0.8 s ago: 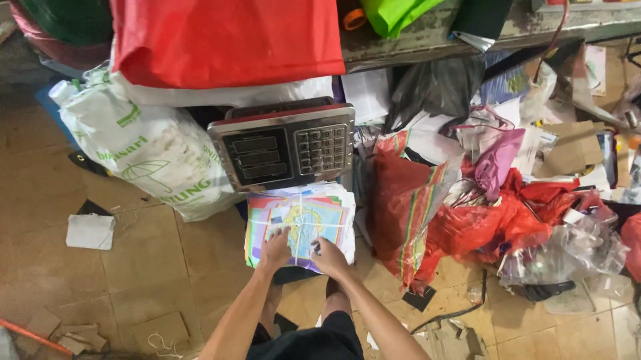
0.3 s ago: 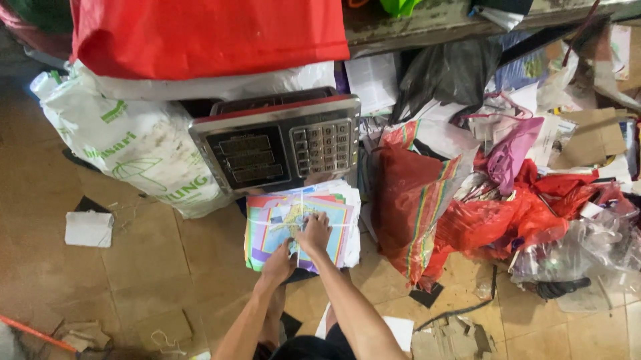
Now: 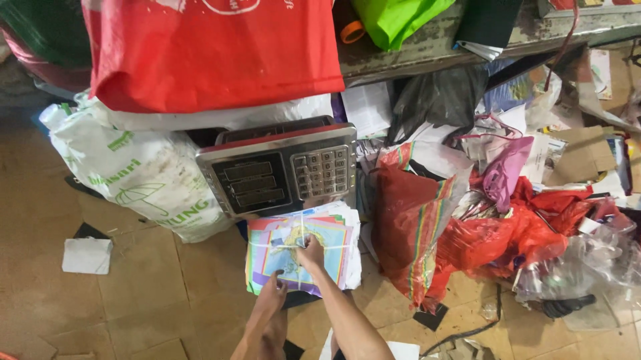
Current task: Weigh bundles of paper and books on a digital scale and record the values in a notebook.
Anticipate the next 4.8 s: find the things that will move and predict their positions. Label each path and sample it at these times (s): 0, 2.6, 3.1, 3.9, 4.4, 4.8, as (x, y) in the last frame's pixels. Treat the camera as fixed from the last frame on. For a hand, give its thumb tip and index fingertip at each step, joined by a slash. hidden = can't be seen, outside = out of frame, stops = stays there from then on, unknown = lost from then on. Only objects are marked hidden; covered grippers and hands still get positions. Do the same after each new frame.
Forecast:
tied paper bundle with colorful top sheets: (302, 250) outside outside outside stops
left hand: (285, 281)/(280, 269) outside outside outside (284, 279)/(273, 254) (289, 225)/(273, 193)

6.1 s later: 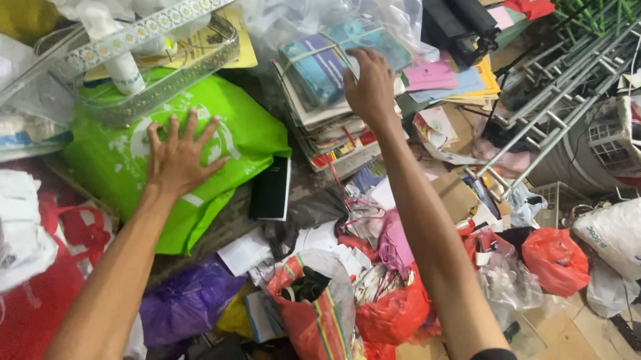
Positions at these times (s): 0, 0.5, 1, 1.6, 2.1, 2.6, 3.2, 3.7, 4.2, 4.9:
tied book bundle with blue cover: (340, 62) (344, 65) (349, 70) (363, 109) (380, 239) (360, 350) outside outside outside outside
left hand: (228, 160)/(214, 117) (230, 153)/(218, 115) (230, 153)/(219, 115) (226, 158)/(214, 117) (217, 143)/(204, 102) (238, 177)/(223, 158) outside outside outside (304, 122)/(297, 99)
right hand: (344, 73)/(346, 52) (336, 46)/(344, 41) (337, 43)/(342, 47) (364, 89)/(371, 100) (383, 226)/(385, 238) (348, 357)/(355, 355) outside outside outside (355, 223)/(350, 218)

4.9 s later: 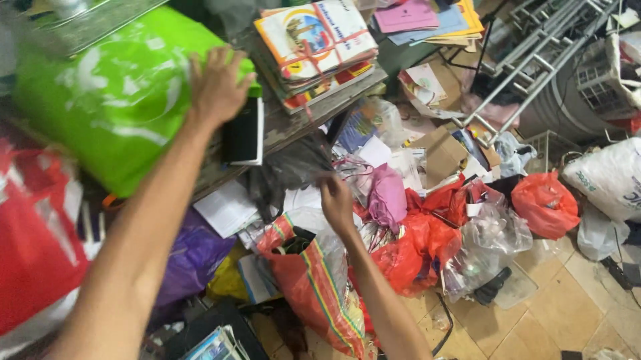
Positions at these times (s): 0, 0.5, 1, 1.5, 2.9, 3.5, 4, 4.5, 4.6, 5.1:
red-tied book bundle with white and orange cover: (316, 40) (316, 40) (318, 65) (320, 77) (250, 337) outside outside outside stops
left hand: (255, 79)/(244, 56) (245, 88)/(238, 62) (248, 94)/(240, 68) (248, 94)/(240, 68) outside outside outside (268, 326)/(250, 308) (273, 277)/(258, 259) (223, 94)/(216, 67)
right hand: (323, 182)/(319, 178) (318, 71)/(330, 50) (327, 58)/(335, 60) (321, 73)/(337, 84) outside outside outside (299, 281)/(298, 271) (312, 248)/(313, 239) (320, 116)/(322, 114)

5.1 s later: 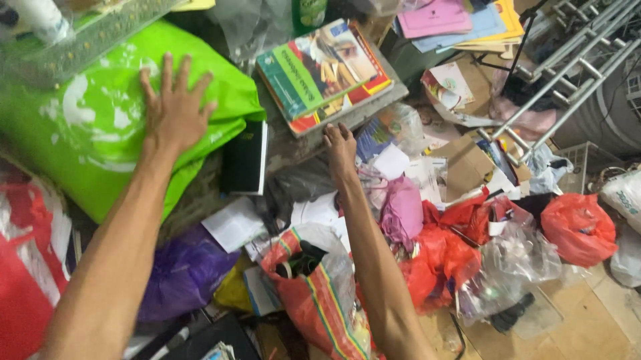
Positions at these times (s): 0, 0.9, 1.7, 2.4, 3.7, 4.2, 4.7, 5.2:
loose textbook stack with green cover: (324, 75) (308, 56) (353, 277) outside outside outside outside outside
left hand: (217, 100)/(209, 69) (219, 116)/(213, 82) (230, 160)/(204, 135) outside outside outside outside outside
right hand: (332, 125)/(335, 120) (312, 80)/(323, 80) (384, 263)/(383, 253) outside outside/(261, 349) outside/(245, 350) outside/(256, 350) outside/(256, 340)

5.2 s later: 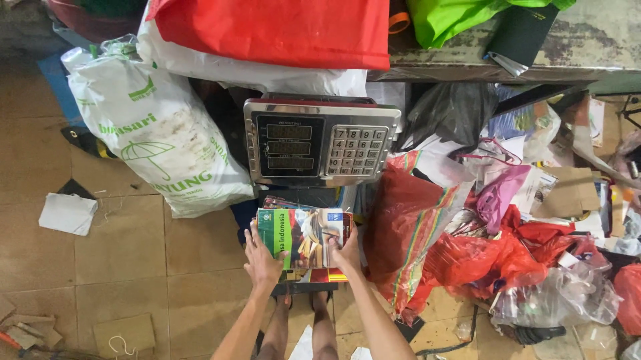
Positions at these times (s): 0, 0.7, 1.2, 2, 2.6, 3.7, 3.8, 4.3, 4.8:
loose textbook stack with green cover: (302, 244) (296, 238) (298, 258) (292, 255) stops
left hand: (288, 254)/(249, 224) (289, 271)/(292, 240) (300, 285)/(298, 277) (261, 196)/(270, 111) (262, 183)/(271, 100) (269, 185)/(270, 94) stops
right hand: (330, 238)/(353, 221) (325, 254)/(322, 221) (329, 273)/(326, 253) (338, 206)/(356, 144) (327, 210)/(336, 143) (328, 204)/(335, 146) (328, 204)/(338, 147) (341, 205)/(351, 147) (337, 194)/(352, 138)

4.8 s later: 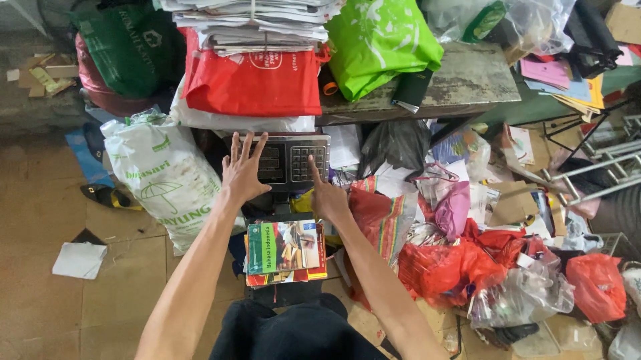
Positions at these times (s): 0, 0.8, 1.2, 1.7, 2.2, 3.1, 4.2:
right hand: (314, 193)/(317, 155) (316, 207)/(310, 169) (317, 206)/(320, 168) (312, 204)/(317, 177) (314, 212)/(319, 177) (313, 214)/(318, 178) (317, 212)/(324, 176)

